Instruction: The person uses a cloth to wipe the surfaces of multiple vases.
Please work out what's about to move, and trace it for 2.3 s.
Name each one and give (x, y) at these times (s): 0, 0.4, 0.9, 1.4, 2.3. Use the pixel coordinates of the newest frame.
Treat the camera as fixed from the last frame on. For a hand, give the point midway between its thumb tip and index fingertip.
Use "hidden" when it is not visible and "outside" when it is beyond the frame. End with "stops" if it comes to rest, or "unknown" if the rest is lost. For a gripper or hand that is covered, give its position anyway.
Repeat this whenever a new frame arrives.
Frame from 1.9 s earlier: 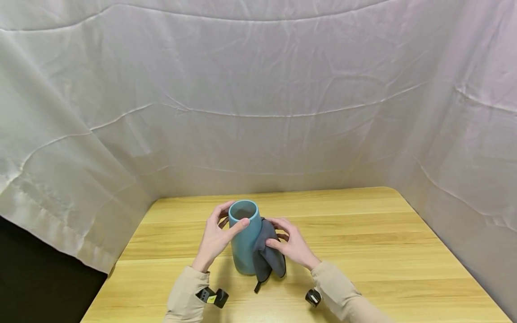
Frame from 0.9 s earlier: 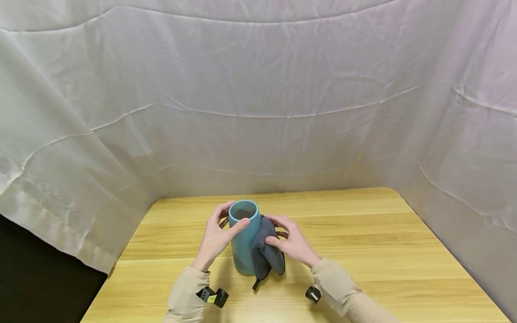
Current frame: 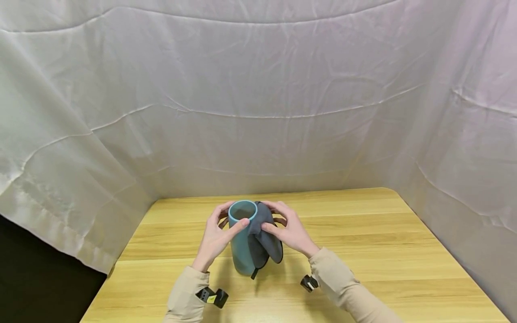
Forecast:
dark gray cloth: (264, 237) (266, 250) (265, 245) (264, 239) hidden
right hand: (262, 214) (264, 227) (263, 222) (262, 216) unknown

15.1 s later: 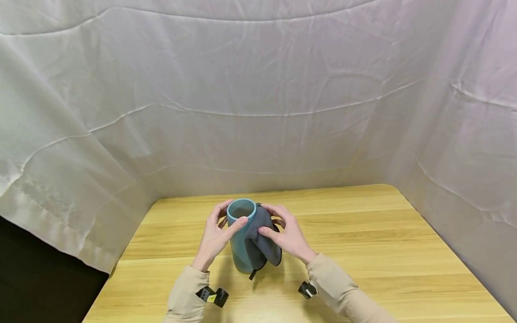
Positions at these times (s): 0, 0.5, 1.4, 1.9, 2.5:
dark gray cloth: (262, 239) (264, 251) (264, 250) (263, 245) (262, 244)
right hand: (261, 218) (263, 230) (263, 229) (262, 224) (261, 223)

